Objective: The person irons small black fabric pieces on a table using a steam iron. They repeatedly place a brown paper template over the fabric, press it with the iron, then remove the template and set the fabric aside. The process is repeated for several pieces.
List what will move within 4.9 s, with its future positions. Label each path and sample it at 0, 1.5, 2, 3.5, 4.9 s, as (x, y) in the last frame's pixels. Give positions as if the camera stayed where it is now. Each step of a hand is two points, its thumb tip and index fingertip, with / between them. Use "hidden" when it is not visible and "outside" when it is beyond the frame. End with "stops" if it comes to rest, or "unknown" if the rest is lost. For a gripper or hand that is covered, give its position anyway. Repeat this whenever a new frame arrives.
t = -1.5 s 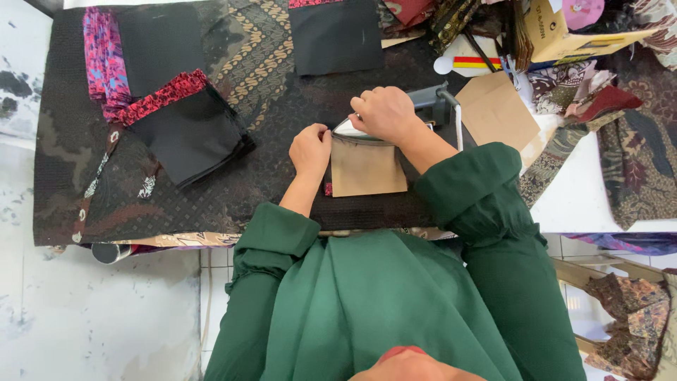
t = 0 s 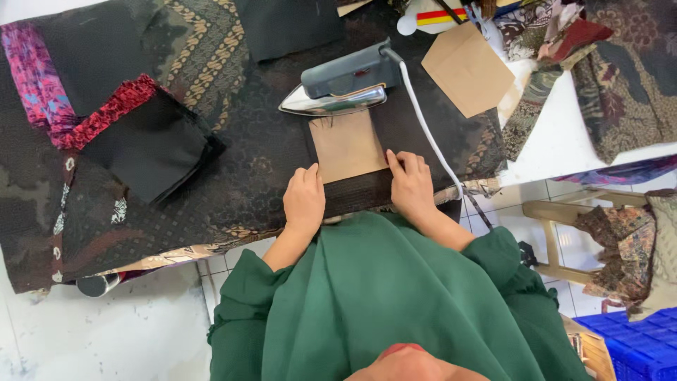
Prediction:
steam iron: (341, 87) (342, 86) (281, 123) (334, 114) (597, 83)
left hand: (320, 180)/(315, 166) (355, 184)/(362, 162) (359, 180)/(345, 167) (305, 198)/(313, 183) (312, 199)/(322, 183)
right hand: (398, 177)/(389, 152) (295, 96)/(306, 65) (275, 162)/(276, 152) (326, 149)/(333, 142) (442, 112)/(461, 78)

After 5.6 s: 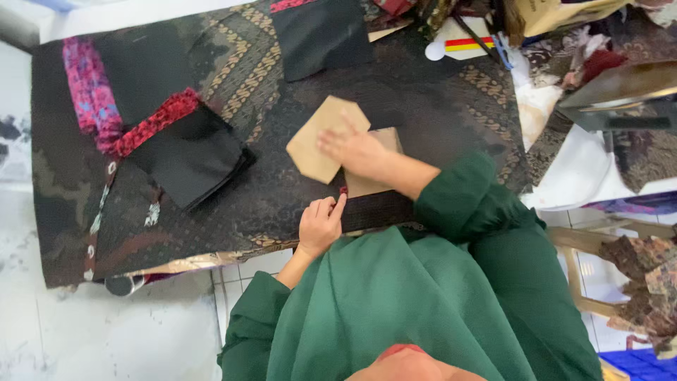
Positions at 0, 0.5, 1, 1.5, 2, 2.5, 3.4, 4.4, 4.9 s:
square brown paper template: (373, 164) (373, 164) (373, 164) (358, 156) (412, 139) (478, 82) stops
pointed brown paper template: (327, 139) (336, 140) (424, 102) (436, 105) stops
black fabric piece with red trim: (371, 165) (371, 165) (371, 165) (371, 165) (371, 165) (368, 157) (308, 154) (164, 138) (155, 137)
left hand: (335, 209)/(343, 192) (340, 206)/(352, 195) (336, 202)/(347, 188) (330, 160)/(324, 132) (326, 156)/(317, 133) (345, 198)/(340, 187) (245, 179)/(237, 176) (100, 143)/(66, 138) (142, 179)/(116, 177)
right hand: (340, 155)/(318, 142) (349, 156)/(332, 146) (435, 126)/(423, 109) (369, 196)/(356, 170) (454, 173)/(433, 162) (415, 197)/(405, 182) (334, 132)/(326, 128) (167, 105)/(141, 100) (188, 143)/(174, 134)

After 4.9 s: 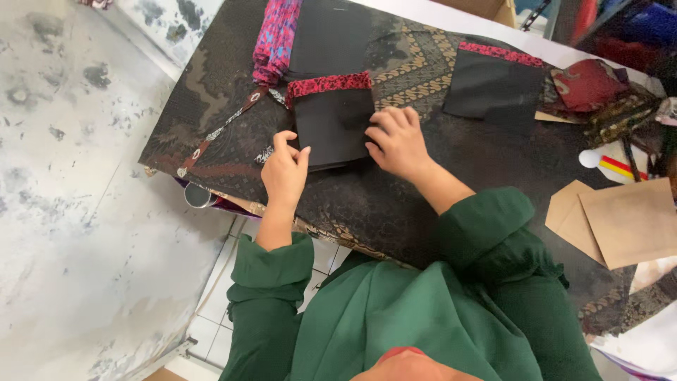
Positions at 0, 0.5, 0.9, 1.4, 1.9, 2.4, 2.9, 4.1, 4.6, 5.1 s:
steam iron: outside outside outside outside outside outside (555, 244) outside outside outside
square brown paper template: (632, 222) (632, 222) (632, 222) (632, 222) (632, 222) (632, 222) (632, 222) (632, 222) (644, 215) (553, 190)
black fabric piece with red trim: (495, 83) (495, 83) (500, 93) (492, 93) (523, 197) (522, 197) (522, 197) (488, 203) (561, 198) (503, 201)
left hand: (307, 148)/(291, 135) (351, 143)/(338, 129) (496, 148)/(502, 131) (512, 93)/(498, 98) (533, 233)/(530, 224) outside outside (496, 168)/(501, 154) (553, 184)/(556, 179) (456, 232)/(464, 212)
right hand: (369, 142)/(368, 129) (449, 174)/(454, 150) (567, 249)/(582, 238) (568, 253)/(580, 243) (602, 266)/(639, 260) outside (526, 211)/(559, 213) outside (608, 244)/(627, 228) (567, 237)/(564, 219)

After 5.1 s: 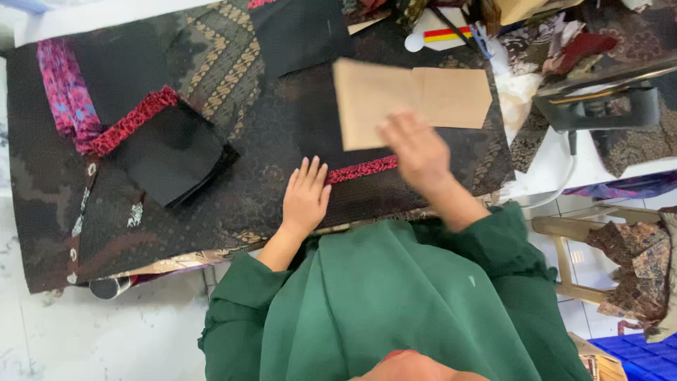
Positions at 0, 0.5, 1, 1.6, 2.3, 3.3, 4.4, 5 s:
square brown paper template: (377, 104) (336, 129) (337, 132) (338, 133) (340, 136) (351, 149) (339, 148) (339, 148)
black fabric piece with red trim: (347, 135) (339, 135) (339, 135) (339, 135) (339, 135) (355, 148) (352, 148) (347, 149)
left hand: (328, 185)/(324, 164) (320, 183)/(312, 152) (320, 182)/(315, 156) (321, 183)/(315, 158) (322, 185)/(315, 160) (358, 175)/(368, 139) (359, 178)/(374, 138) (358, 178)/(382, 142)
right hand: (401, 141)/(386, 128) (353, 175)/(343, 152) (374, 164)/(370, 147) (374, 164)/(371, 150) (376, 168)/(373, 155) (390, 132)/(389, 121) (392, 164)/(396, 155) (382, 181)/(384, 174)

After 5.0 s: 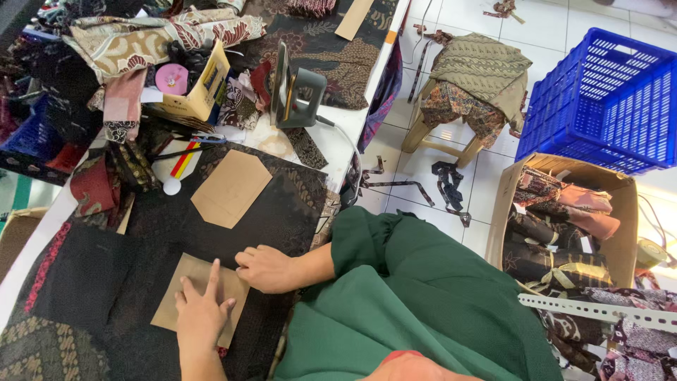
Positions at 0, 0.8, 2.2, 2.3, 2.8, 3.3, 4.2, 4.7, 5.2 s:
steam iron: (295, 91) (295, 91) (283, 236) (285, 237) (272, 249) (267, 240) (257, 245) stops
black fabric piece with red trim: (203, 296) (199, 297) (195, 306) (195, 306) hidden hidden (196, 312) (205, 299) (198, 303)
left hand: (236, 300)/(216, 262) (233, 301)/(222, 263) (227, 311)/(215, 274) (227, 311)/(215, 274) (236, 304)/(224, 270) (228, 313)/(203, 288) (163, 301)/(153, 296) (165, 263)/(158, 270) (175, 262)/(173, 262)
right hand: (250, 280)/(246, 275) (263, 304)/(240, 285) (225, 258)/(228, 236) (226, 263)/(228, 241) (228, 256)/(230, 247) (214, 254)/(211, 240) (195, 273)/(195, 251) (194, 267)/(195, 248) (198, 271)/(199, 251)

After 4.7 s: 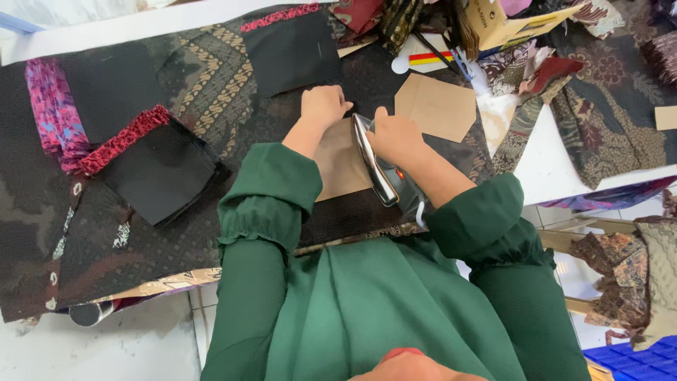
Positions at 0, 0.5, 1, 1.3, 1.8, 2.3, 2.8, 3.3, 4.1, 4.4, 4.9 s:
steam iron: (387, 164) (389, 168) (389, 145) (388, 150) (389, 151) (367, 123) (338, 107) (343, 106) (345, 107) (356, 106) (317, 108)
left hand: (350, 105)/(340, 103) (356, 112)/(354, 111) (351, 141)/(356, 126) (333, 132)/(337, 120) (299, 132)/(301, 130) (292, 148)/(301, 130) (296, 173)/(289, 170) (276, 136)/(281, 147) (282, 133)/(281, 131) (293, 135)/(292, 131) (311, 161)/(302, 143)
right hand: (369, 132)/(384, 122) (369, 138)/(385, 128) (376, 114)/(393, 104) (368, 122)/(384, 109) (367, 126)/(381, 110) (326, 107)/(338, 94) (298, 112)/(309, 104) (302, 108)/(311, 101) (303, 115)/(314, 108) (318, 114)/(330, 107) (275, 108)/(286, 102)

